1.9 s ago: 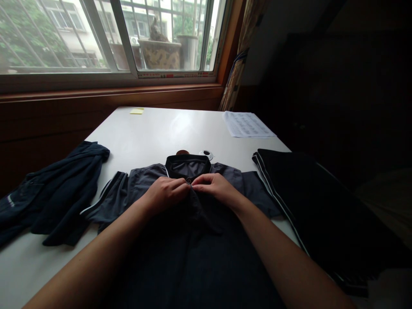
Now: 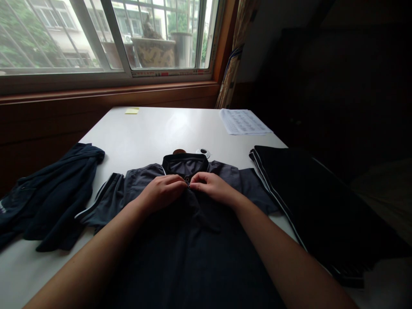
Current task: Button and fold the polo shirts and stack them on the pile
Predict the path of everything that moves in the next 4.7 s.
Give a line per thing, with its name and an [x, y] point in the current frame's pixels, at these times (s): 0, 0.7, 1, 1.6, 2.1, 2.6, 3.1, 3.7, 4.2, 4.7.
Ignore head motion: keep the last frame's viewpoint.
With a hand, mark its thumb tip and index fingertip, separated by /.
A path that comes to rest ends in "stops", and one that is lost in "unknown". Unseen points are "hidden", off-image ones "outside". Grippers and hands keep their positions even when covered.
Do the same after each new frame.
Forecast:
right hand: [191, 185]/[191, 186] [197, 180]/[192, 167] [197, 179]/[192, 168] stops

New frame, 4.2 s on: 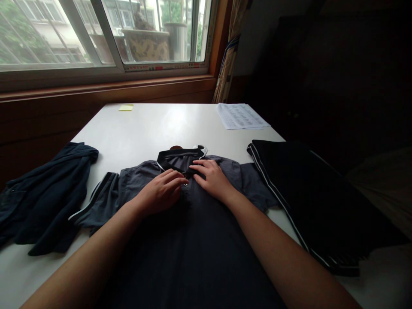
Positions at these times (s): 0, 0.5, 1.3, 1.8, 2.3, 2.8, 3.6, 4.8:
left hand: [179, 188]/[189, 184] [182, 191]/[191, 186] [186, 193]/[191, 191] [186, 195]/[192, 192] [187, 194]/[192, 192] [186, 192]/[194, 189] stops

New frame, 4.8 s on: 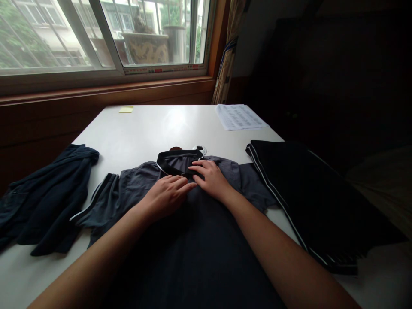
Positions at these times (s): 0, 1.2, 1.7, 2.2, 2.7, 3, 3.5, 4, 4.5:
dark grey polo shirt with black collar: [187, 229] [186, 228] [187, 229] [187, 229] [185, 224] [185, 226] [184, 233] stops
left hand: [185, 192]/[195, 187] [185, 194]/[193, 190] [184, 193]/[198, 188] [175, 179]/[181, 173] [163, 173]/[164, 169] [164, 175]/[167, 172] [165, 176]/[170, 173] [174, 189]/[180, 189] [167, 180]/[172, 178]
right hand: [195, 176]/[189, 169] [195, 176]/[189, 169] [196, 175]/[189, 169] [197, 174]/[189, 169] [190, 194]/[179, 194] [190, 200]/[182, 199] [192, 199]/[189, 200] [192, 196]/[193, 197] [192, 198]/[186, 198]

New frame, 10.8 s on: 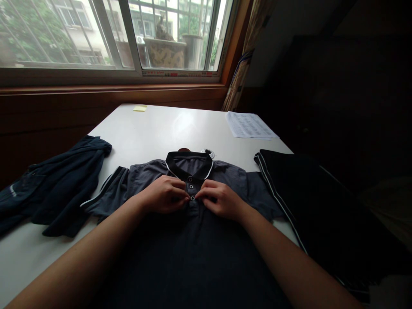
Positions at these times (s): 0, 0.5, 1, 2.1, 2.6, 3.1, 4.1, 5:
left hand: [186, 199]/[189, 201] [187, 201]/[189, 204] [187, 196]/[190, 197] [185, 188]/[191, 185] [185, 186]/[190, 183] stops
right hand: [204, 199]/[196, 200] [204, 199]/[195, 200] [204, 199]/[196, 200] [205, 201]/[190, 198] [203, 202]/[190, 200] [198, 201]/[191, 197] [194, 201]/[190, 201] [195, 202]/[191, 199]

